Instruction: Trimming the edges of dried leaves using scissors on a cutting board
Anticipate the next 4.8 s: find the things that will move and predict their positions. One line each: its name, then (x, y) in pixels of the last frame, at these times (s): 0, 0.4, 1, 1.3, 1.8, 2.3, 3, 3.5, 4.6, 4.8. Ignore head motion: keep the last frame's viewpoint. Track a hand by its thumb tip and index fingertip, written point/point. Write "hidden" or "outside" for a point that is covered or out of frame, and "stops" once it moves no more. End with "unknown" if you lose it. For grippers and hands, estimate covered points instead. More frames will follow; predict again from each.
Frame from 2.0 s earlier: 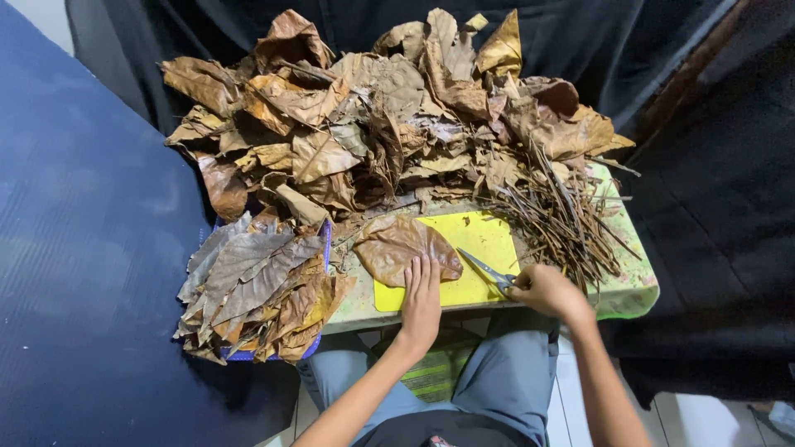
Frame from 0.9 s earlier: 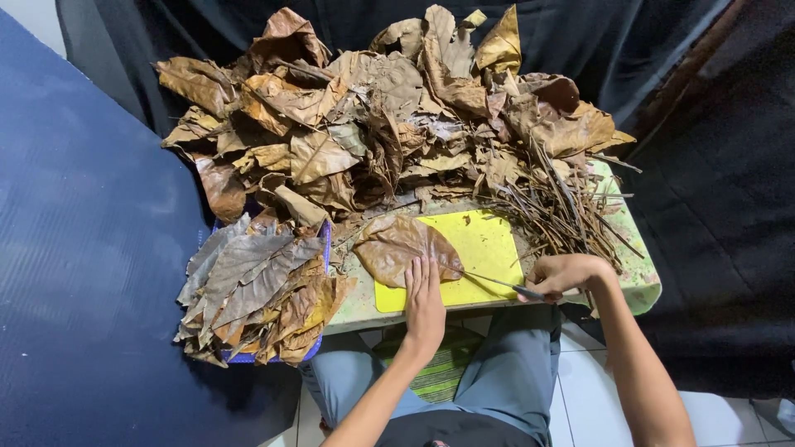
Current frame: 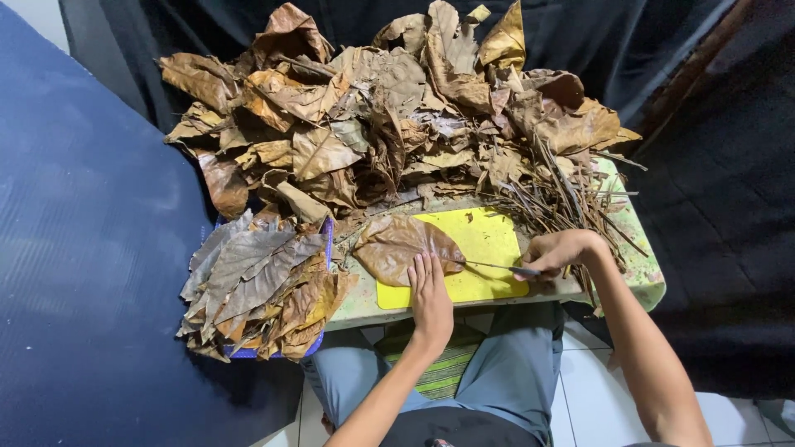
metal scissors with dark handles: (509, 268) (504, 266) (497, 267) (492, 266) (493, 266) (484, 266) (473, 262) (470, 260) (455, 258) (461, 260)
left hand: (436, 284)/(434, 253) (435, 282)/(434, 252) (437, 279)/(435, 252) (441, 275)/(436, 252) (429, 285)/(419, 258) (427, 285)/(417, 257) (427, 284)/(416, 257) (425, 284)/(416, 257) (434, 285)/(421, 261) (440, 285)/(423, 260)
right hand: (516, 280)/(540, 282) (511, 280)/(533, 280) (501, 280)/(529, 279) (496, 279)/(522, 277) (496, 279)/(521, 280) (490, 279)/(512, 278) (475, 279)/(498, 276) (475, 277)/(496, 274) (462, 274)/(485, 269) (465, 276)/(491, 270)

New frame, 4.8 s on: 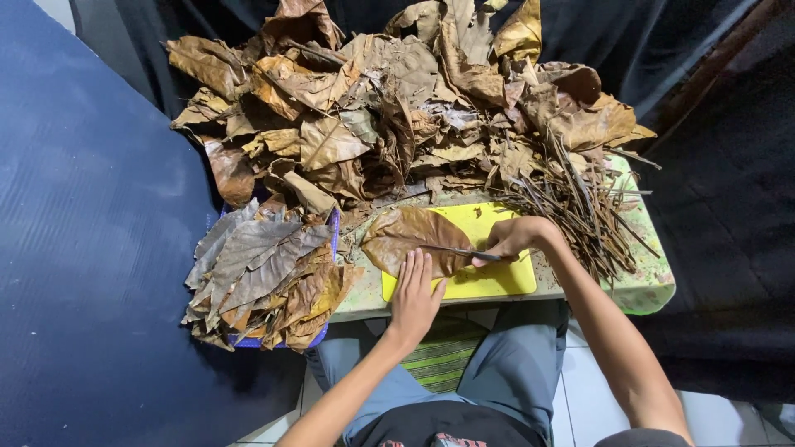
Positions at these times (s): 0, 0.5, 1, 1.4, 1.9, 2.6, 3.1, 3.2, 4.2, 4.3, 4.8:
metal scissors with dark handles: (468, 253) (491, 248) (496, 245) (492, 245) (492, 245) (484, 245) (477, 243) (474, 243) (476, 243) (474, 244) (469, 247)
flat oval brown dried leaf: (416, 242) (434, 239) (444, 236) (442, 238) stops
left hand: (446, 279)/(429, 253) (471, 269)/(466, 254) (431, 268)/(426, 244) stops
right hand: (472, 270)/(499, 265) (498, 264)/(521, 262) (506, 262)/(530, 261) (497, 262)/(514, 261) (494, 268)/(513, 261) (490, 266)/(516, 260) (486, 262)/(516, 253) (481, 262)/(510, 252) (485, 261)/(509, 252) (482, 262)/(507, 254) (488, 260)/(496, 250)

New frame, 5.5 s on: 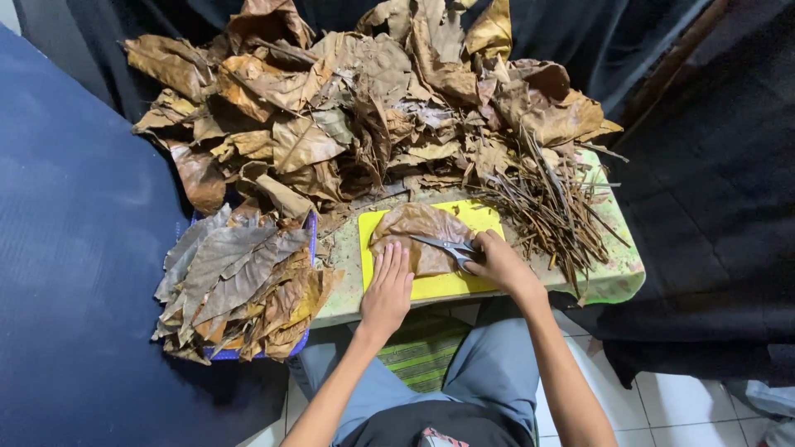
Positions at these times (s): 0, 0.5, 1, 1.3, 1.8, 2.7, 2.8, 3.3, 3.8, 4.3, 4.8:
right hand: (466, 267)/(476, 249) (472, 270)/(479, 255) (471, 271)/(483, 263) (469, 268)/(476, 252) (471, 266)/(479, 253) (477, 260)/(485, 264) (476, 262)/(484, 263) (470, 269)/(480, 261) (471, 272)/(483, 262) (477, 274)/(485, 262) (466, 275)/(476, 263)

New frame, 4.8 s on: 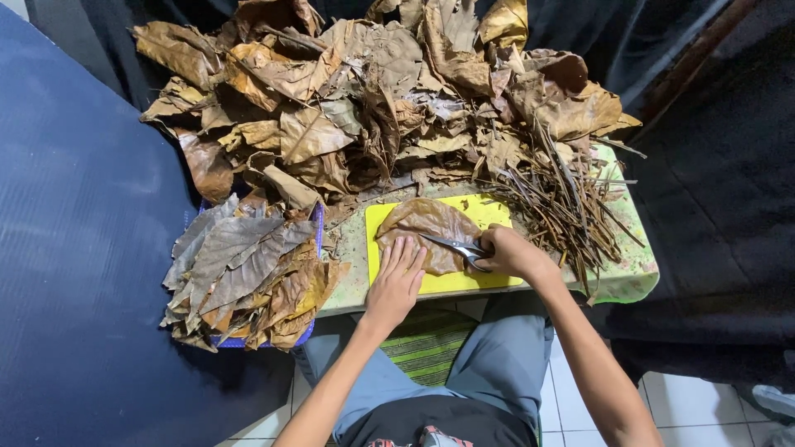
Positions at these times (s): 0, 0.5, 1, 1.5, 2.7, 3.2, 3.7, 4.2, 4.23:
metal scissors with dark handles: (465, 248) (457, 244) (449, 243) (444, 243) (430, 241) (425, 238) (420, 235) (414, 235) (412, 234)
right hand: (476, 270)/(486, 258) (473, 267)/(483, 255) (468, 261)/(478, 251) (462, 260)/(471, 247) (449, 260)/(456, 246) (449, 252)/(456, 239) (443, 250)/(448, 233) (437, 252)/(440, 233) (436, 252)/(439, 233)

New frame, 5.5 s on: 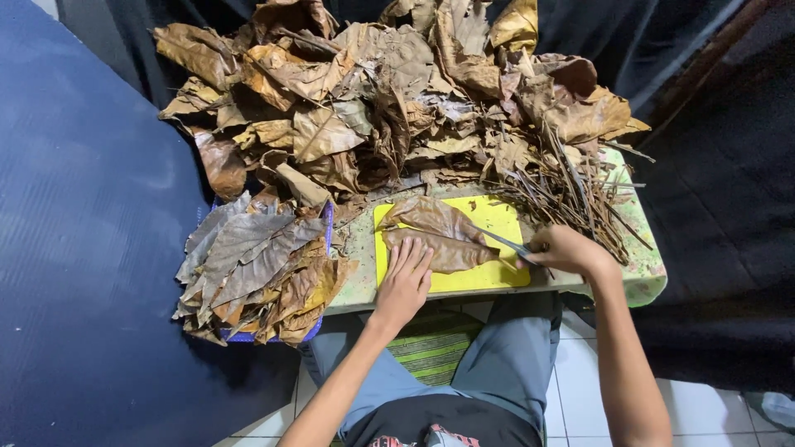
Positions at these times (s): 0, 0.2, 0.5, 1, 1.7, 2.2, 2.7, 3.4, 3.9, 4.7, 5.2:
metal scissors with dark handles: (514, 247) (546, 278) (559, 283) (538, 286) (543, 286) (533, 282) (532, 277) (532, 271) (529, 267) (502, 243) (502, 248)
flat oval brown dried leaf: (437, 236) (438, 234) (439, 235) (435, 236) (437, 235) (436, 236) (436, 235) (435, 235) (434, 235) (420, 247) (418, 246)
left hand: (430, 269)/(433, 247) (442, 274)/(451, 252) (463, 286)/(463, 257) (464, 287)/(465, 256) (457, 277)/(450, 249) (459, 285)/(451, 253) (460, 285)/(451, 253) (458, 287)/(451, 255) (457, 286)/(450, 255) (441, 274)/(438, 246) (418, 276)/(437, 253)
right hand: (525, 263)/(532, 259) (553, 291)/(568, 299) (565, 301)/(595, 303) (553, 314)/(567, 307) (559, 313)/(569, 307) (550, 309)/(560, 302) (548, 302)/(560, 295) (546, 295)/(560, 289) (546, 287)/(556, 282) (523, 262)/(528, 246) (523, 266)/(530, 248)

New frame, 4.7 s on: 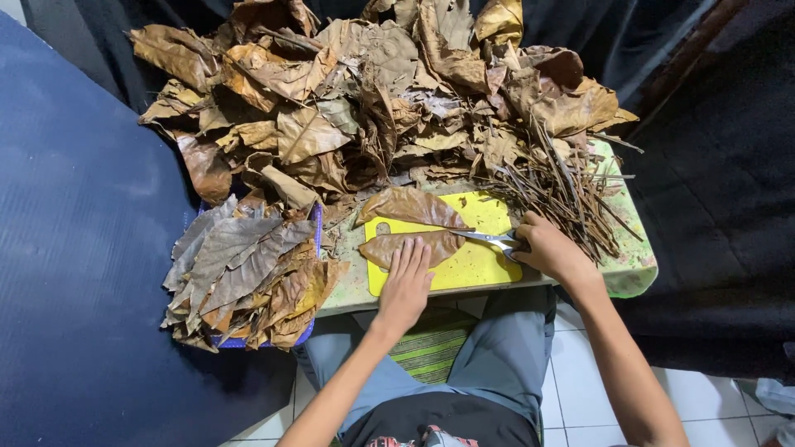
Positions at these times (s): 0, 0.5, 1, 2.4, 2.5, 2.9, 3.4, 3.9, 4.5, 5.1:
metal scissors with dark handles: (493, 240) (493, 245) (489, 245) (484, 242) (484, 244) (480, 244) (476, 243) (470, 243) (463, 241) (457, 241)
left hand: (433, 273)/(429, 244) (410, 275)/(428, 252) (422, 272)/(426, 248) stops
right hand: (514, 258)/(520, 242) (515, 262)/(521, 244) (508, 259)/(515, 243) (505, 257)/(507, 241) (505, 259)/(507, 245) (498, 257)/(504, 247) (496, 258)/(501, 247) (491, 256)/(495, 246) (486, 253)/(486, 242) (479, 254)/(480, 243)

